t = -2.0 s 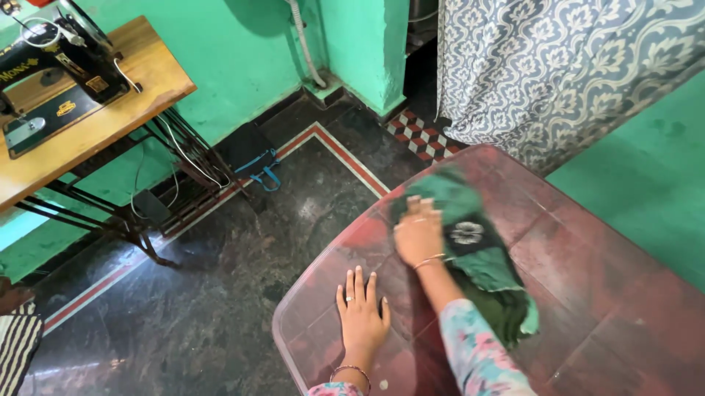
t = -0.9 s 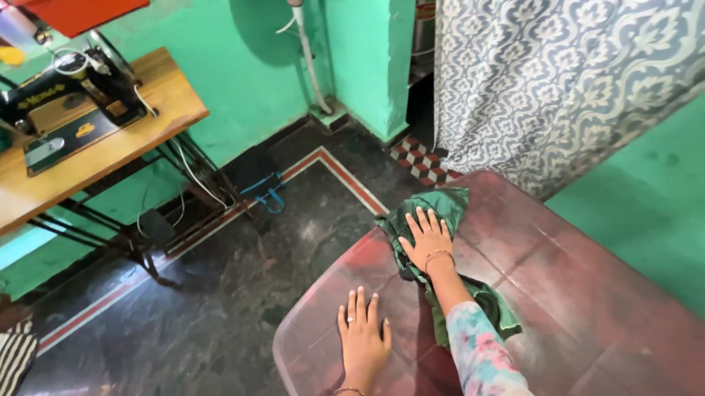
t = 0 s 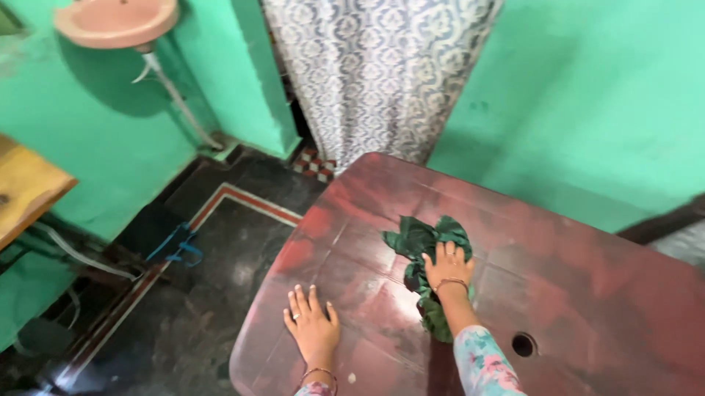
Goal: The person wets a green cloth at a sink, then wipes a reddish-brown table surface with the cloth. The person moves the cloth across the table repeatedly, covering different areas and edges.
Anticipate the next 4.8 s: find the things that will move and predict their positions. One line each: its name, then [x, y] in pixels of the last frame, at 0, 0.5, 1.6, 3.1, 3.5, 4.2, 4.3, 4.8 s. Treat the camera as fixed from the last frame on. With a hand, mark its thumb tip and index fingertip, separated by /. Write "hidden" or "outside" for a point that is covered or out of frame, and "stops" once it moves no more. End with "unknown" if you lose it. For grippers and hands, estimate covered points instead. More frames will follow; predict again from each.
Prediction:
green cloth: [434, 266] [482, 311] [364, 288] [332, 330] [435, 378] outside outside outside
left hand: [329, 305]/[312, 287] [326, 310]/[305, 290] [285, 356]/[267, 338] [284, 352]/[271, 334] [287, 355]/[269, 333] outside/[418, 364] outside/[419, 363] outside/[407, 365]
right hand: [424, 258]/[441, 242] [470, 303]/[499, 294] [342, 282]/[362, 258] [311, 352]/[312, 318] [418, 383]/[426, 350] outside outside outside

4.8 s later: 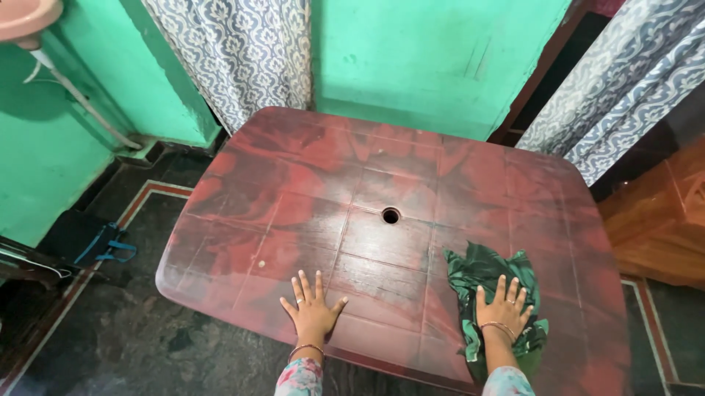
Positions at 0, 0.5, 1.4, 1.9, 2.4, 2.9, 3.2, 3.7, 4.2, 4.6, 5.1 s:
green cloth: [493, 299] [455, 313] [290, 305] [372, 336] [369, 333] [368, 333] [370, 328] [376, 333] [370, 351] [355, 381] [359, 359]
reddish-brown plastic table: [391, 231] [391, 231] [391, 231] [391, 231] [387, 230] [385, 233] [384, 235] [384, 241] [378, 255] [364, 280] [355, 272]
left hand: [346, 300]/[316, 271] [303, 295]/[291, 270] [260, 297]/[237, 279] [293, 365]/[303, 319] [294, 328]/[314, 307] [294, 317]/[313, 297] [273, 323]/[308, 283] [276, 330]/[308, 291] [262, 356]/[301, 308] [236, 391]/[282, 335] [243, 364]/[279, 314]
right hand: [479, 288]/[505, 274] [409, 291]/[440, 278] [287, 347]/[270, 304] [384, 359]/[368, 325] [379, 354]/[365, 323] [388, 361]/[367, 320] [390, 361]/[367, 304] [398, 372]/[372, 311] [390, 391]/[365, 327] outside/[354, 353] [379, 381]/[354, 333]

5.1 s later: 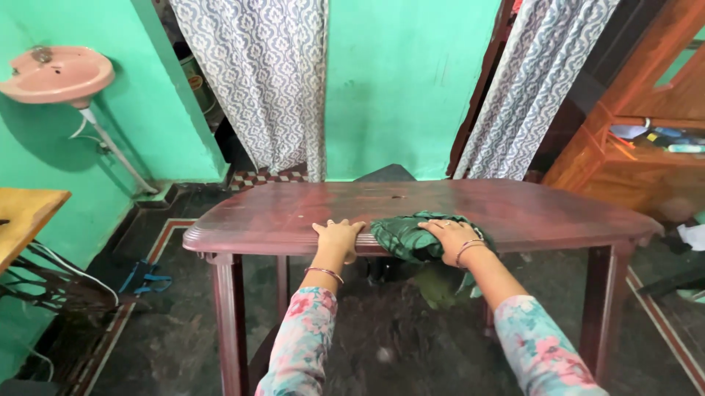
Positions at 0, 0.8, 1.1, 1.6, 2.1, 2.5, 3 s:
green cloth: [427, 242] [424, 231] [426, 231] [434, 225] [278, 228] [332, 235] [318, 236]
reddish-brown plastic table: [402, 209] [405, 202] [407, 196] [398, 198] [373, 201] [375, 204] [386, 203]
left hand: [344, 261]/[363, 225] [340, 234]/[335, 203] [283, 242]/[280, 204] [242, 229]/[231, 204] [231, 228]/[230, 207] [250, 236]/[234, 211] [249, 228]/[233, 202]
right hand: [445, 253]/[420, 224] [433, 233]/[422, 206] [431, 228]/[423, 203] [416, 222]/[422, 201] [234, 253]/[231, 208] [348, 250]/[332, 214] [289, 253]/[289, 206]

